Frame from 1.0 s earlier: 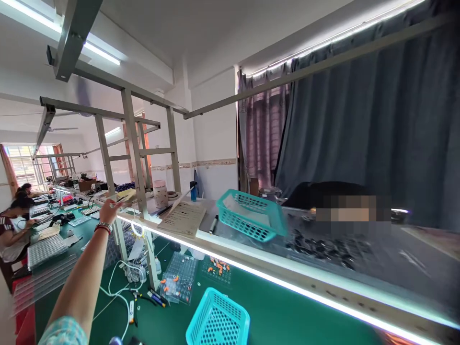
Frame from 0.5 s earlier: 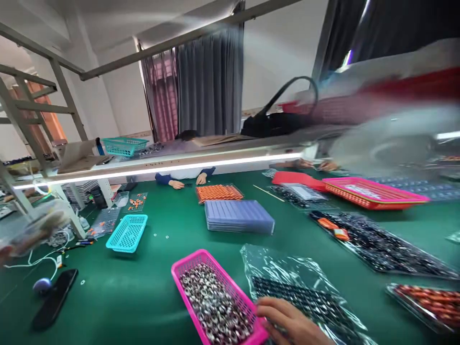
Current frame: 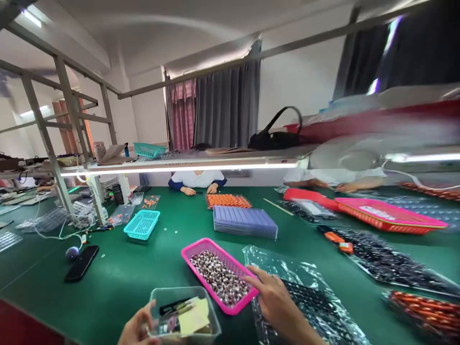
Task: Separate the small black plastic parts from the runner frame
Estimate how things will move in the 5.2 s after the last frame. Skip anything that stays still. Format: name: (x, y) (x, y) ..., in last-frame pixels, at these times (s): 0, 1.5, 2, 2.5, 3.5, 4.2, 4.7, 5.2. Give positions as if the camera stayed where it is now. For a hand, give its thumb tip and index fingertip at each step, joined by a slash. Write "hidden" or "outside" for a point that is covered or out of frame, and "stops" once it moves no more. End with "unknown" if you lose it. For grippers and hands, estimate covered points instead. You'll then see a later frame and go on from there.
small clear plastic tool box: (184, 316) (173, 324) (137, 261) (116, 225) stops
pink basket of small metal parts: (219, 274) (211, 269) (211, 269) (211, 269) (199, 229) (222, 238) stops
dark metal tweezers: (176, 306) (162, 314) hidden hidden hidden hidden (231, 274) (234, 274)
black plastic runner frame with parts: (313, 309) hidden hidden hidden (275, 325) (240, 325) (224, 327) (227, 333)
clear plastic wrapping film: (298, 287) (298, 287) (298, 287) (292, 293) (274, 311) (260, 315) (239, 307) (238, 307)
left hand: (158, 341)/(150, 332) outside unknown
right hand: (264, 297)/(240, 281) (183, 300)/(175, 308) unknown

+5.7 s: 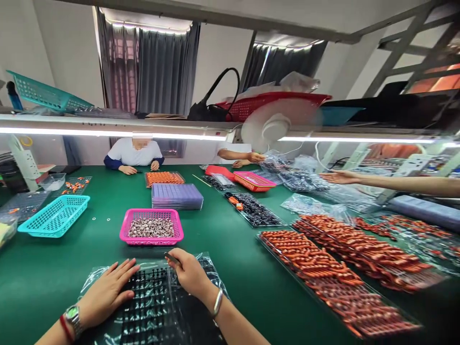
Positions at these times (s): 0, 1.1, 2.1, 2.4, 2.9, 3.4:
dark metal tweezers: (174, 259) (199, 254) (225, 254) (231, 251) (246, 247) (255, 246)
black plastic runner frame with parts: (158, 307) hidden (161, 295) (163, 294) hidden hidden
clear plastic wrapping film: (165, 299) (178, 304) (176, 287) (175, 283) (185, 277) (195, 278)
right hand: (172, 263)/(167, 266) (189, 259)/(191, 263) (213, 258)/(213, 258) (220, 255)/(220, 256) (234, 251)/(233, 252) (243, 252)/(244, 254)

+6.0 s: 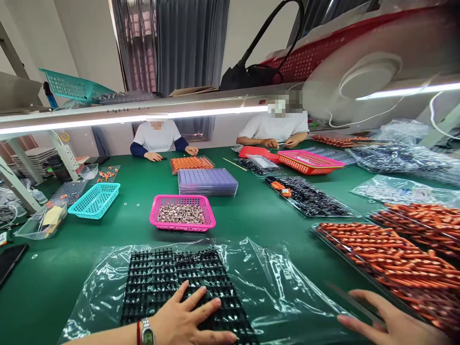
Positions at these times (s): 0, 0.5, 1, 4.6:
dark metal tweezers: hidden hidden (264, 239) (229, 261)
black plastic runner frame with parts: (183, 292) (185, 285) (184, 285) (183, 279)
left hand: outside/(235, 338) outside/(237, 324) outside/(236, 324) (176, 322)/(163, 309)

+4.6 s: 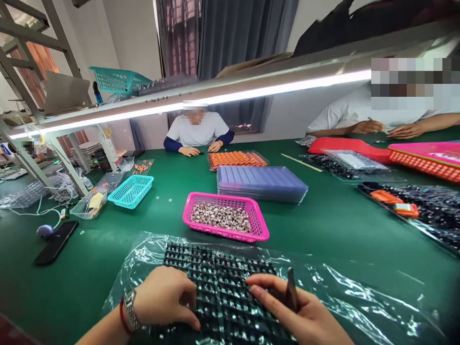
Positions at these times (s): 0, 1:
black plastic runner frame with parts: (219, 292) (229, 313)
left hand: (208, 338)/(193, 317) (187, 341)/outside
right hand: (251, 290)/(247, 288) (259, 285)/(252, 280)

